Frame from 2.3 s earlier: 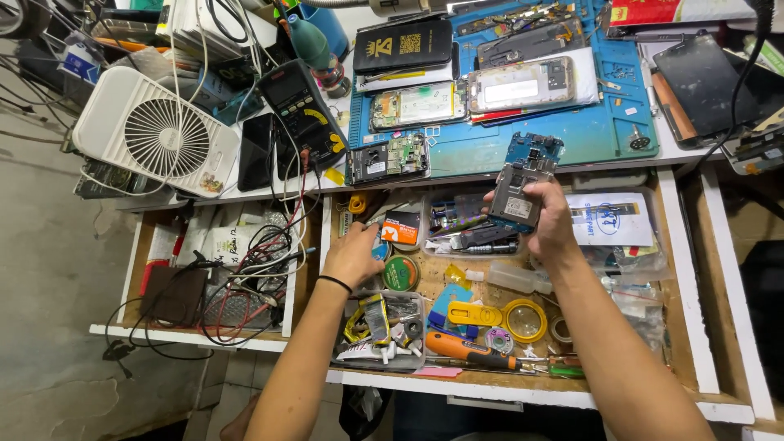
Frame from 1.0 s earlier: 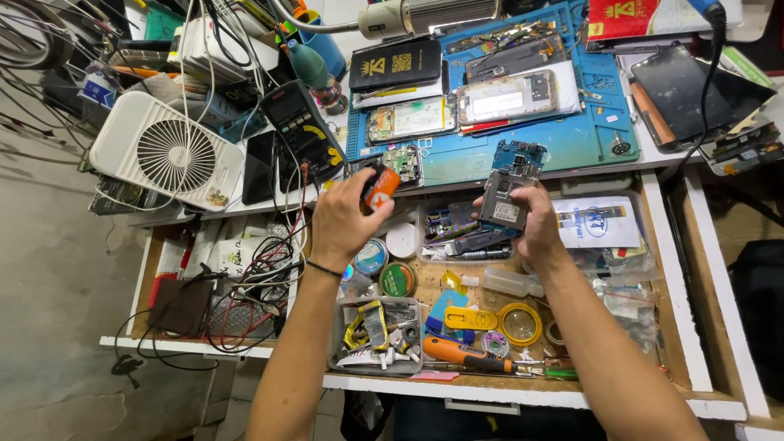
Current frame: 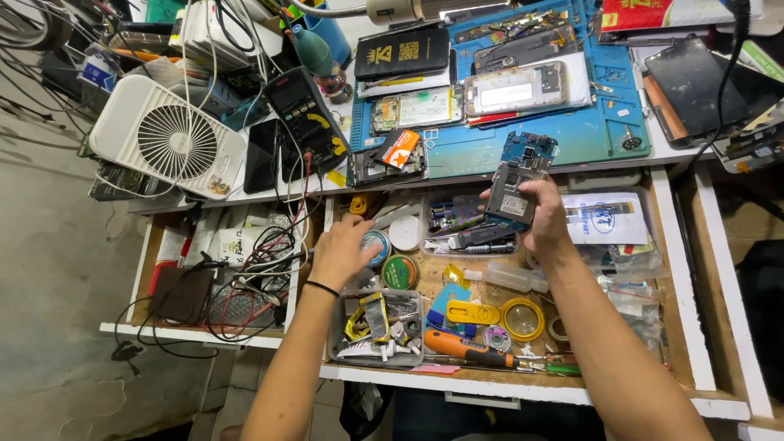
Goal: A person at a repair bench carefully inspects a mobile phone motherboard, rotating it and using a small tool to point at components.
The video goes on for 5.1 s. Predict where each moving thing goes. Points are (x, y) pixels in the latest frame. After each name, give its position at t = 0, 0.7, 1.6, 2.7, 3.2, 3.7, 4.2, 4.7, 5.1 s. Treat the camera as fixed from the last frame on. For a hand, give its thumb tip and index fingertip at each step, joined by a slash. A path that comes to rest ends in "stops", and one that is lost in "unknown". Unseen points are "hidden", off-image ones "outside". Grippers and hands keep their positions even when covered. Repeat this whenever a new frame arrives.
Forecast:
blue phone motherboard: (519, 180) (520, 182) (518, 183) (487, 203) (493, 195) (486, 197) (489, 195) (506, 183) (512, 188)
round metal tin of orange flux: (375, 250) (377, 247) (378, 249) (443, 218) (477, 210) (467, 211) (469, 210) (473, 199) (494, 191)
round tin lid, blue top and white inside: (375, 246) (377, 243) (378, 246) (427, 220) (462, 214) (454, 215) (455, 213) (434, 208) (415, 217)
left hand: (378, 247)/(373, 226) (394, 250)/(374, 230) (396, 254)/(373, 238) (454, 234)/(437, 193) (486, 235)/(477, 182) (474, 235)/(467, 184) (478, 236)/(467, 187) (459, 230)/(431, 185) (429, 245)/(406, 183)
right hand: (518, 187)/(507, 172) (517, 190)/(508, 172) (516, 190)/(510, 179) (485, 201)/(464, 187) (486, 196)/(469, 187) (475, 202)/(467, 197) (473, 200)/(465, 188) (488, 202)/(476, 170) (535, 180)/(480, 181)

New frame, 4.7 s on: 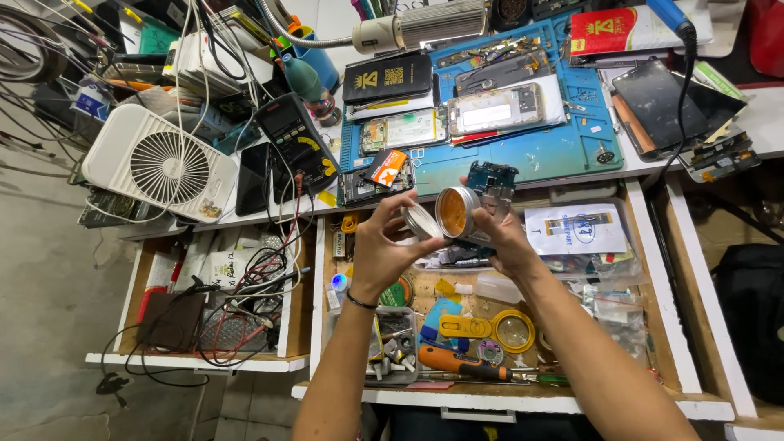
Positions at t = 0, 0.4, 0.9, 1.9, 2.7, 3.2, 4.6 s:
blue phone motherboard: (489, 196) (495, 201) (516, 192) (520, 190) (508, 196) (503, 197) (511, 186)
round metal tin of orange flux: (457, 212) (477, 204) (499, 189) (509, 186) (496, 195) (490, 201) (389, 243)
round tin lid, blue top and white inside: (421, 222) (403, 231) (464, 314) stops
metal tweezers: hidden hidden hidden hidden (427, 258) (404, 234) (368, 224)
left hand: (446, 243)/(418, 200) (418, 257)/(393, 199) (463, 344)/(458, 287) (423, 251)/(424, 252) (416, 267)/(413, 266) (392, 252)/(394, 250) (407, 248)/(370, 241)
right hand: (473, 215)/(460, 185) (515, 193)/(464, 195) (541, 182)/(494, 176) (550, 179)/(499, 171) (538, 182)/(485, 186) (528, 182)/(481, 185) (498, 205)/(499, 166)

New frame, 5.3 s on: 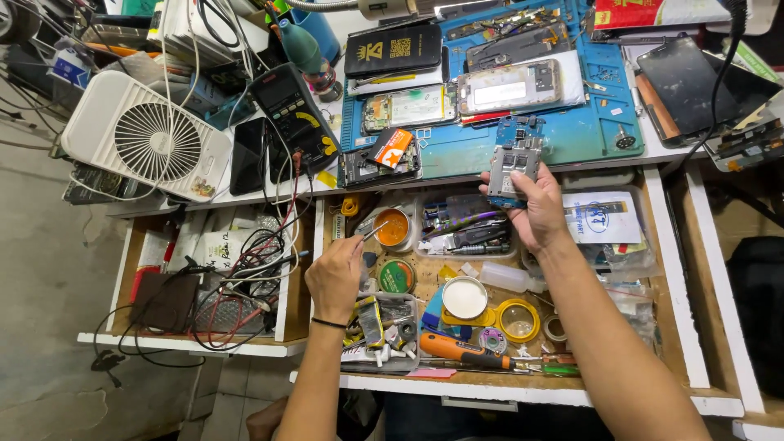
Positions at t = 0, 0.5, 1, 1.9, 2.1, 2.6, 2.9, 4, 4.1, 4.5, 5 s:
blue phone motherboard: (514, 163) (515, 162) (514, 163) (498, 165) (495, 167) (485, 187) (480, 184) stops
metal tweezers: (370, 234) (374, 229) (372, 231) (462, 164) (455, 166) (449, 168) stops
left hand: (360, 243)/(364, 242) (366, 238)/(368, 236) (361, 239)/(364, 236) (450, 173)/(458, 163) (437, 176)/(443, 166) (431, 179)/(434, 171) stops
right hand: (512, 172)/(513, 155) (512, 171)/(513, 154) (511, 172)/(511, 154) (500, 176)/(505, 154) (496, 181)/(500, 157) (494, 205)/(496, 178) (487, 201)/(488, 171) stops

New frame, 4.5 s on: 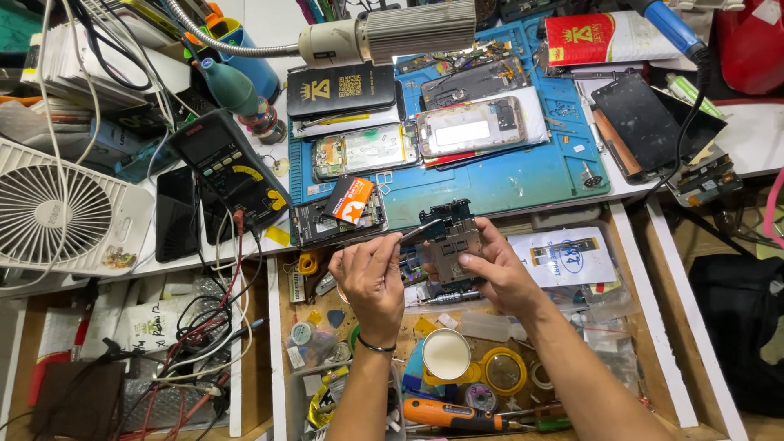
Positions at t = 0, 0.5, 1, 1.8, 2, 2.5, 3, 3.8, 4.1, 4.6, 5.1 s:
blue phone motherboard: (452, 241) (449, 243) (449, 243) (450, 242) (451, 241) (449, 243) (449, 245) (454, 241) (449, 245) (461, 237) (481, 219)
metal tweezers: (414, 233) (413, 233) (413, 232) (415, 231) (412, 230) (413, 232) (414, 233) (409, 230) (414, 232) (410, 234) (344, 282)
left hand: (397, 243)/(400, 236) (399, 243)/(400, 235) (398, 243)/(399, 235) (397, 243)/(399, 236) (393, 243)/(395, 237) (394, 243)/(397, 237) (396, 243)/(398, 237) (389, 243)/(391, 237) (395, 243)/(398, 237) (391, 244)/(394, 238) (324, 297)/(328, 292)
right hand: (458, 263)/(454, 226) (458, 261)/(454, 226) (457, 265)/(451, 228) (460, 263)/(456, 229) (460, 262)/(455, 229) (458, 264)/(454, 228) (458, 266)/(452, 230) (461, 266)/(455, 231) (461, 265)/(455, 232) (463, 258)/(462, 223) (481, 231)/(490, 206)

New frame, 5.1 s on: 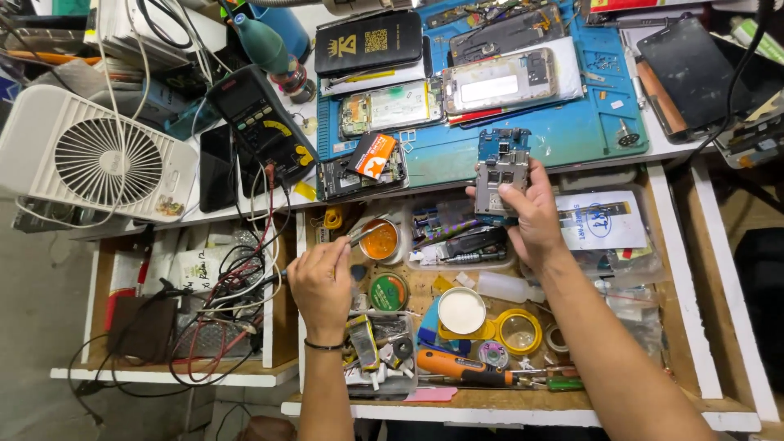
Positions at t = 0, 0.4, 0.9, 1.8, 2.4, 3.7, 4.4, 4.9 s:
blue phone motherboard: (501, 176) (499, 180) (499, 181) (486, 187) (511, 172) (488, 185) (475, 195) (472, 198)
metal tweezers: (364, 234) (364, 240) (365, 244) (405, 190) (351, 242) (380, 209) (426, 187) (429, 185)
left hand: (344, 247)/(348, 242) (350, 250)/(353, 245) (350, 254)/(354, 248) (393, 201)/(400, 193) (329, 255)/(334, 249) (355, 227)/(363, 217) (407, 198)/(410, 191) (406, 198)/(411, 189)
right hand: (500, 188)/(511, 163) (498, 191)/(508, 165) (497, 192)/(507, 165) (487, 202)/(490, 174) (510, 183)/(522, 158) (492, 197)/(498, 173) (487, 212)/(484, 184) (483, 213)/(480, 185)

